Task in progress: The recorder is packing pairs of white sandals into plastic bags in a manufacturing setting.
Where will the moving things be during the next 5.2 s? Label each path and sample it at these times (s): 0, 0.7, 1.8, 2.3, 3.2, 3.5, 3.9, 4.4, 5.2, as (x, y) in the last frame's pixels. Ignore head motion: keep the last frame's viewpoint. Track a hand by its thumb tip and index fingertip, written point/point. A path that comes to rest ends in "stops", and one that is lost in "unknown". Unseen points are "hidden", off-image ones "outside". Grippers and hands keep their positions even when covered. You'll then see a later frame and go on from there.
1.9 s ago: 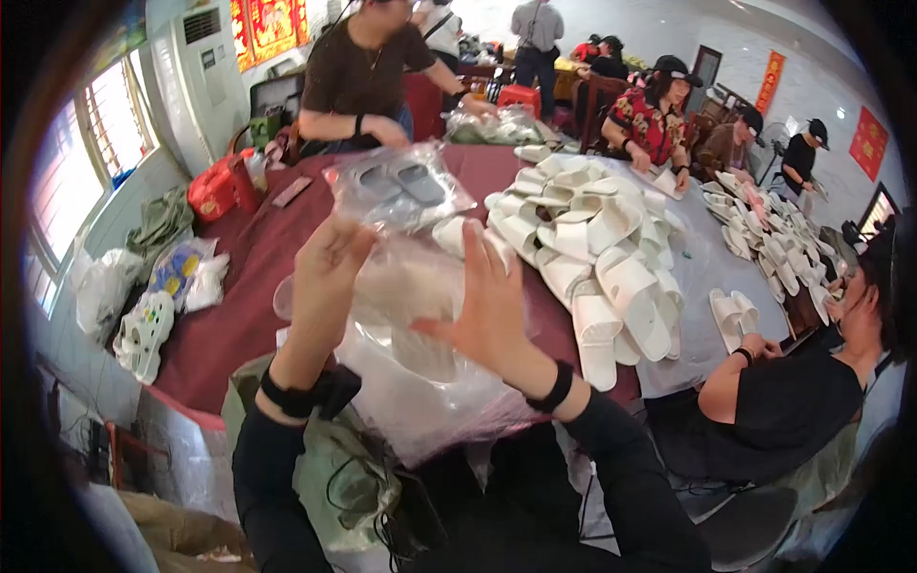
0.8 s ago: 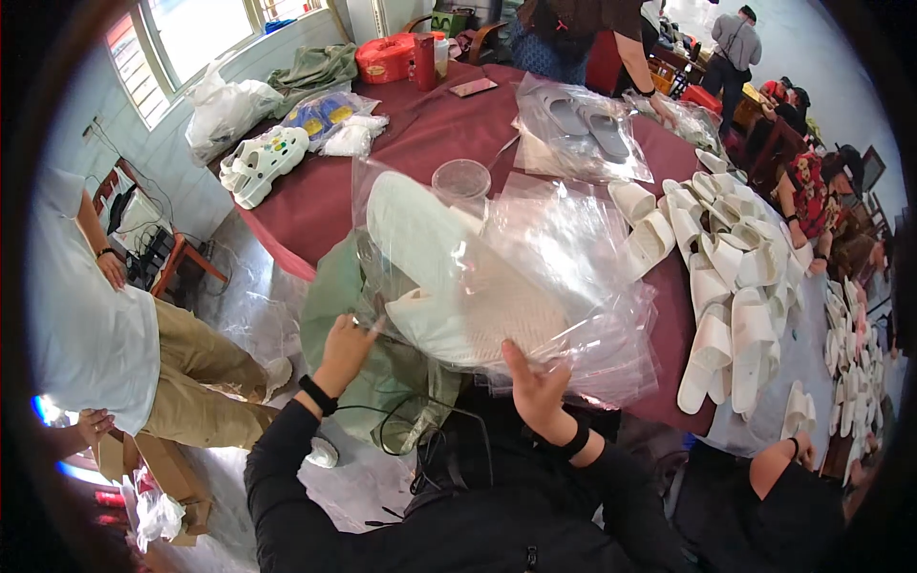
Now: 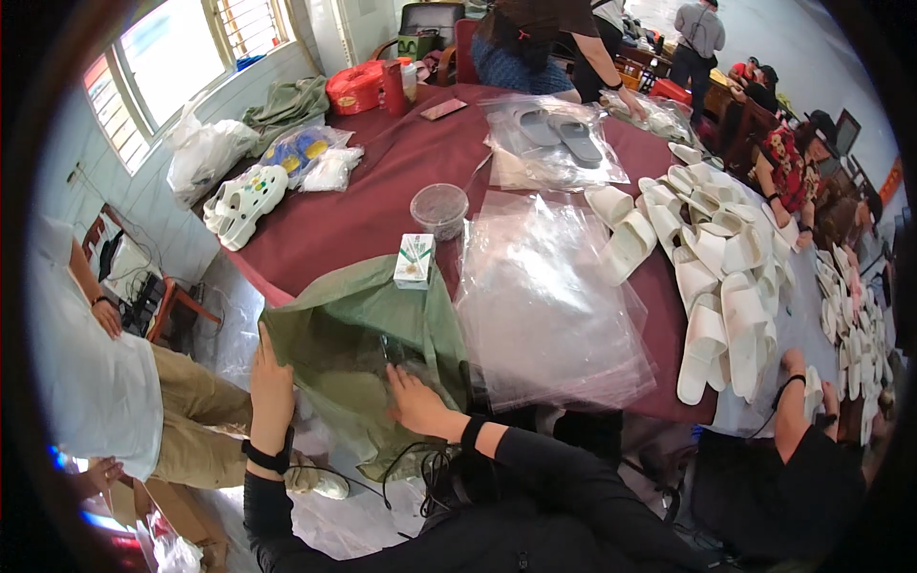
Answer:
pair of white sandals: (748, 327) (748, 327) (756, 240) (591, 300) (585, 298) (586, 299) (605, 292) (627, 365) (617, 384)
green woven sack: (365, 358) (388, 343) stops
left hand: (284, 369)/(278, 336) (510, 357)/(517, 337) (532, 359)/(536, 334) (532, 359)/(531, 334) (525, 355)/(533, 334) (530, 362)/(536, 337) (527, 366)/(535, 339) (524, 345)/(535, 333) (555, 339)/(560, 329)
right hand: (388, 407)/(392, 363) (520, 359)/(525, 332) (761, 267)/(755, 253) (559, 307)/(549, 304) (579, 301)/(580, 295) (591, 291)/(589, 275) (613, 288)/(611, 278) (634, 373)/(625, 356) (610, 409)/(612, 390)

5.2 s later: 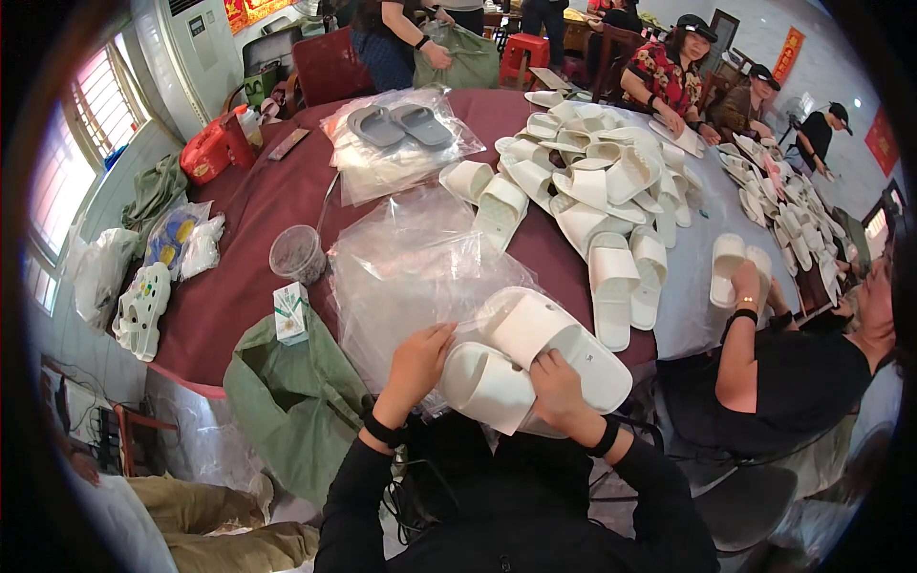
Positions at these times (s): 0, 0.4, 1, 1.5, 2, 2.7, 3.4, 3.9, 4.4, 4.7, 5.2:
pair of white sandals: (530, 365) (527, 348) (502, 333) (490, 308) (489, 292) (477, 303) (484, 296) (477, 244) (341, 371) (322, 424) (292, 438)
clear plastic bag: (423, 301) (422, 292) (480, 296) (484, 300) (489, 291) (472, 305) (477, 296) (470, 247) (336, 373) (319, 425) (292, 438)
green woven sack: (294, 404) (294, 404) (294, 404) (294, 404) (294, 404) (294, 404) (294, 404) (294, 404) (315, 429) (294, 421) (295, 416)
left hand: (452, 341)/(455, 328) (480, 351)/(485, 329) (449, 359)/(438, 332) (438, 349)/(424, 326) (436, 348)/(443, 348) (430, 346)/(436, 345) (467, 353)/(477, 346) (405, 379)/(394, 362) (277, 420)/(272, 420) (214, 426)/(214, 425) (215, 413)/(217, 420)
right hand: (539, 388)/(533, 369) (515, 370)/(511, 354) (502, 336)/(517, 318) (480, 354)/(495, 315) (467, 355)/(468, 326) (511, 396)/(501, 342) (507, 355)/(519, 310) (547, 317)/(561, 297) (419, 395)/(421, 374) (377, 431)/(367, 412) (365, 385)/(360, 360)

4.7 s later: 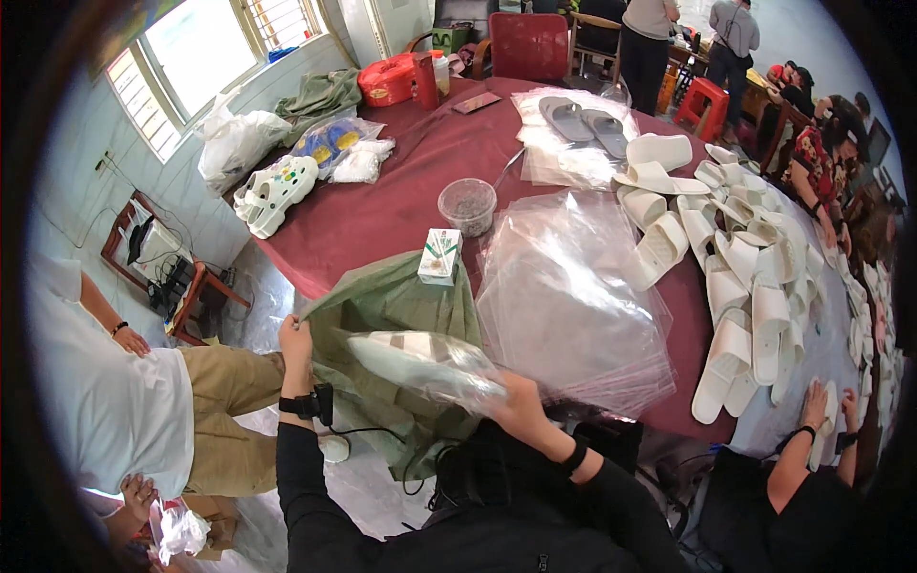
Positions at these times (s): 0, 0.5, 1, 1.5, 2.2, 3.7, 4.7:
pair of white sandals: (427, 367) (384, 366) hidden hidden hidden hidden hidden
clear plastic bag: (427, 367) (384, 366) hidden hidden hidden hidden hidden
pair of white sandals: (774, 329) (774, 329) (774, 329) (773, 328) (819, 287) (609, 355) (612, 401)
clear plastic bag: (570, 301) (570, 301) (570, 301) (570, 301) (570, 301) (570, 301) (600, 294)
green woven sack: (390, 351) (399, 348) (443, 328) stops
left hand: (302, 320)/(302, 320) (312, 310)/(311, 317) (546, 340)/(547, 313) (567, 357)/(567, 325) (575, 359)/(576, 329) (566, 357)/(556, 313) (546, 356)/(550, 337)
right hand: (476, 395)/(476, 374) (481, 349)/(488, 325) (560, 349)/(569, 327) (763, 323)/(788, 321) (826, 304)/(834, 298) (608, 362)/(615, 342) (609, 413)/(618, 397)

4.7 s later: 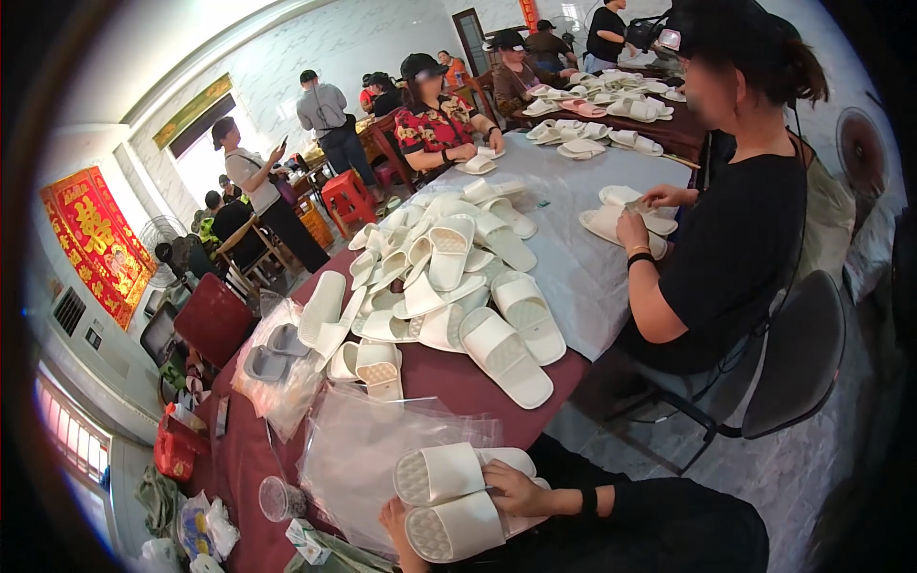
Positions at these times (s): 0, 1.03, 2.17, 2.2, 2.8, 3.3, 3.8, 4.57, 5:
pair of white sandals: (461, 500) (468, 519) (475, 534) (477, 533) (481, 529) (492, 474) (464, 473) (472, 465) (466, 471)
clear plastic bag: (380, 458) (378, 463) (363, 483) (365, 481) (341, 481) (304, 515) (360, 536) (308, 524) (363, 483)
left hand: (427, 511)/(414, 499) (422, 500)/(407, 500) (434, 514)/(425, 501) (433, 514)/(424, 499) (410, 485)/(410, 484) (453, 492)/(434, 472) (488, 483)/(465, 457) (438, 489)/(425, 464) (387, 448)/(362, 431)
right hand: (482, 497)/(470, 486) (490, 515)/(474, 507) (500, 525)/(488, 521) (501, 525)/(489, 522) (512, 518)/(491, 513) (519, 474)/(506, 462) (493, 485)/(477, 466) (486, 467)/(481, 458) (483, 471)/(477, 461)

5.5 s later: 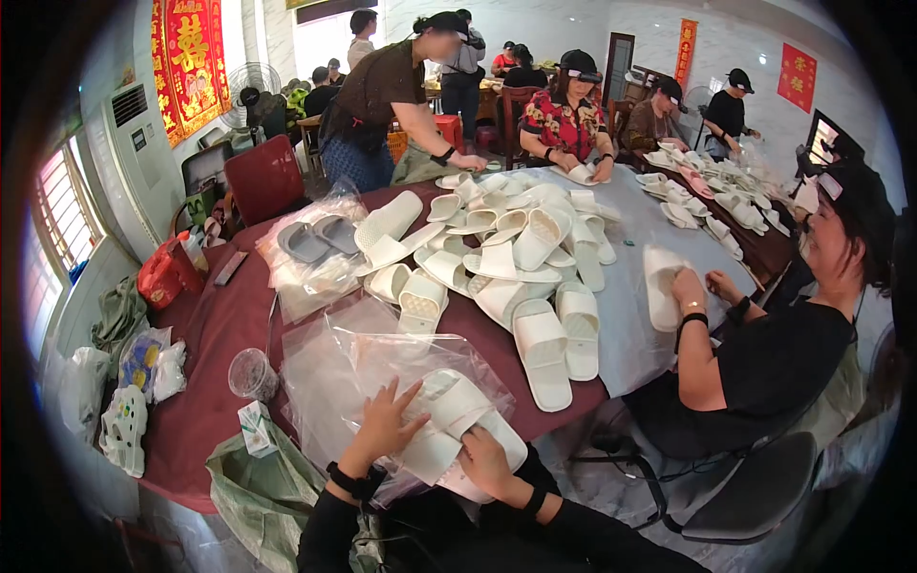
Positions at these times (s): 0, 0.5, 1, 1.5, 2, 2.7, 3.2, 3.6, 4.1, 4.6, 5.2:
pair of white sandals: (456, 434) (447, 436) (446, 422) (439, 416) (442, 399) (440, 400) (430, 392) (424, 396) (423, 408) (408, 353) (315, 390)
clear plastic bag: (415, 394) (419, 383) (437, 381) (426, 385) (427, 395) (432, 399) (426, 397) (423, 400) (423, 408) (408, 359) (315, 388)
left hand: (429, 421)/(422, 386) (423, 444)/(420, 414) (422, 441)/(430, 422) (442, 455)/(456, 436) (458, 487)/(474, 471) (406, 459)/(398, 438) (383, 439)/(382, 431) (366, 436)/(376, 427) (364, 438)/(372, 428) (320, 346)/(332, 351) (266, 318)/(280, 329)
right hand: (460, 450)/(461, 440) (446, 447)/(452, 440) (438, 436)/(447, 430) (433, 440)/(441, 428) (435, 420)/(447, 405) (438, 398)/(449, 392) (417, 420)/(424, 388) (455, 456)/(464, 411) (487, 430)/(491, 425) (466, 322)/(461, 313) (404, 436)/(435, 380)

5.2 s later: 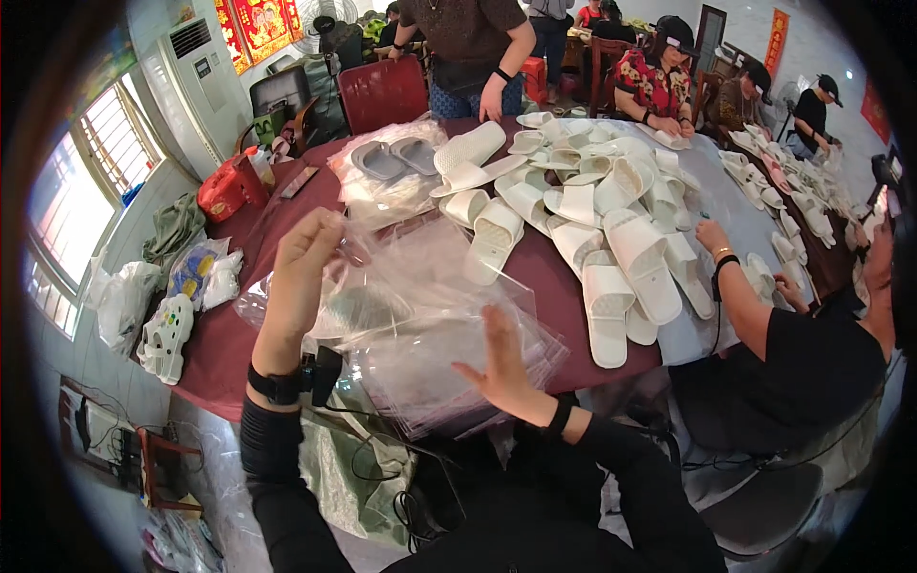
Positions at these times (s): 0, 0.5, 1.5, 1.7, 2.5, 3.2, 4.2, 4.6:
pair of white sandals: (380, 301) (357, 319) (391, 372) (369, 414) (317, 462) hidden hidden hidden
clear plastic bag: (380, 298) (350, 315) (386, 362) (371, 388) (317, 462) hidden hidden hidden
green woven sack: (355, 473) (355, 473) (313, 438) (308, 428) (313, 442) (316, 405) (304, 421) (304, 421)
left hand: (337, 221)/(351, 235) (212, 251)/(226, 251) (340, 459)/(337, 449) (322, 456)/(319, 457) (266, 487)/(264, 486) (350, 443)/(341, 436) (403, 357)/(377, 341) (401, 349)/(379, 324)
right hand: (457, 362)/(501, 308) (442, 382)/(463, 320) (426, 379)/(418, 364) (409, 421)/(397, 413) (363, 490)/(354, 466) (450, 377)/(450, 347) (459, 364)/(467, 343) (466, 353)/(470, 347)

